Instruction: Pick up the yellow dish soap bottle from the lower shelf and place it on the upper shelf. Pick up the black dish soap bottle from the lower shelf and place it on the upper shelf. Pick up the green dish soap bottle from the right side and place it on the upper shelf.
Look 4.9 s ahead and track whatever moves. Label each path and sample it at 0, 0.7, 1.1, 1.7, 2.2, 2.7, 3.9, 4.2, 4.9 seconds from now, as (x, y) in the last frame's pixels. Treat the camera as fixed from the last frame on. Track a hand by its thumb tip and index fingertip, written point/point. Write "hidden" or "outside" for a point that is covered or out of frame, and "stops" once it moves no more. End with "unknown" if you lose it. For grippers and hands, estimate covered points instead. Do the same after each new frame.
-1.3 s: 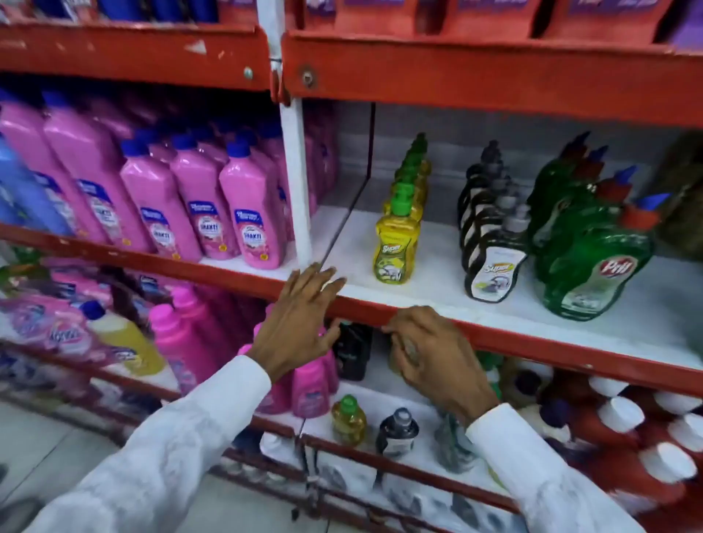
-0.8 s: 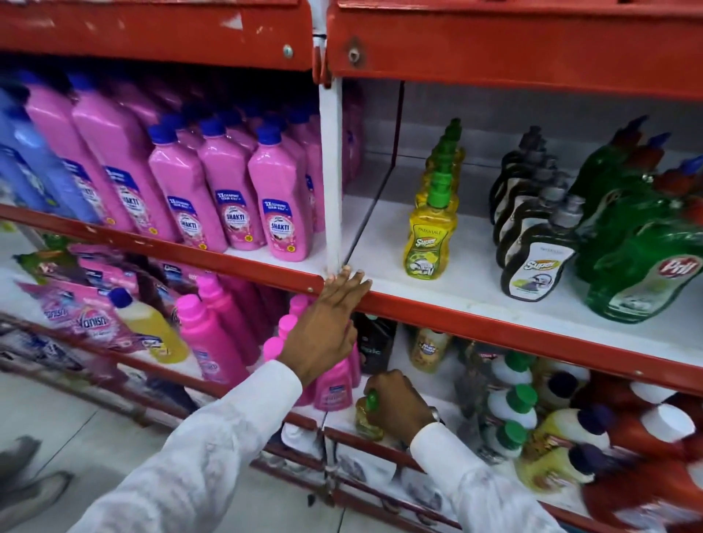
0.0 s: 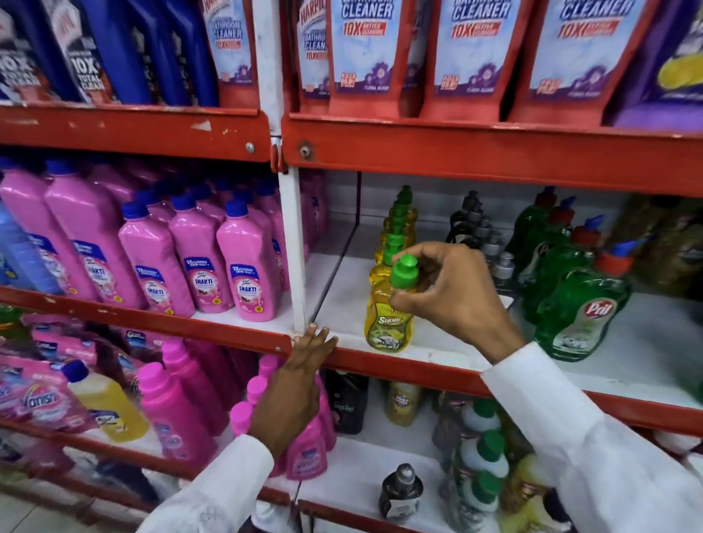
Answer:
black dish soap bottle with grey cap: (401, 495) (401, 495) (401, 495) (444, 455) (509, 327) (489, 331) stops
green Pril dish soap bottle: hidden outside outside outside outside outside outside (654, 329) (611, 334)
left hand: (304, 380)/(333, 335) (362, 388)/(368, 348) (396, 397)/(409, 360) (400, 395)/(410, 359) (404, 396)/(410, 359) (413, 403)/(411, 362) (538, 426)/(534, 383) (541, 428)/(537, 384) (581, 377)/(566, 340)
right hand: (394, 301)/(394, 268) (410, 308)/(410, 268) (414, 477)/(416, 449) (443, 450)/(449, 428) (505, 298)/(520, 275) (491, 305)/(500, 277) (689, 353)/outside (582, 343)/(644, 333) (616, 377)/(609, 351)

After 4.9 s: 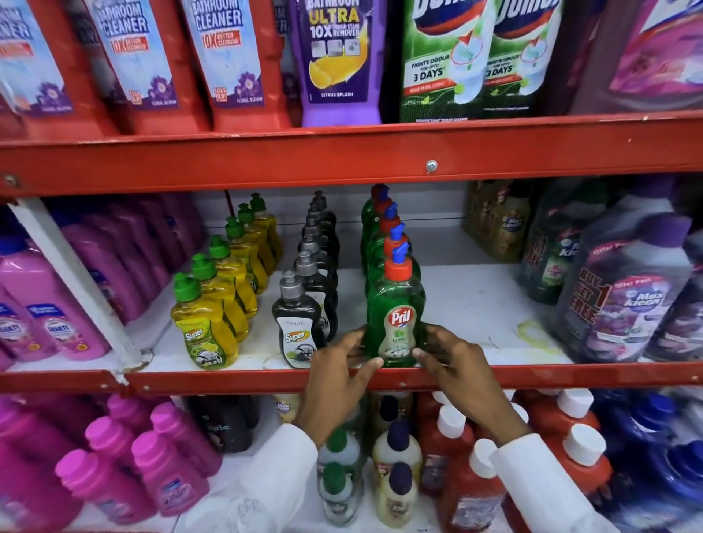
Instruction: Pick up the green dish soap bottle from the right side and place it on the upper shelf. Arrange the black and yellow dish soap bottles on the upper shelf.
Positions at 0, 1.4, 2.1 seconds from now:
left hand: (381, 358)/(372, 325) (290, 355)/(290, 331) (236, 357)/(244, 334)
right hand: (417, 350)/(414, 327) (325, 350)/(324, 330) (300, 355)/(303, 336)

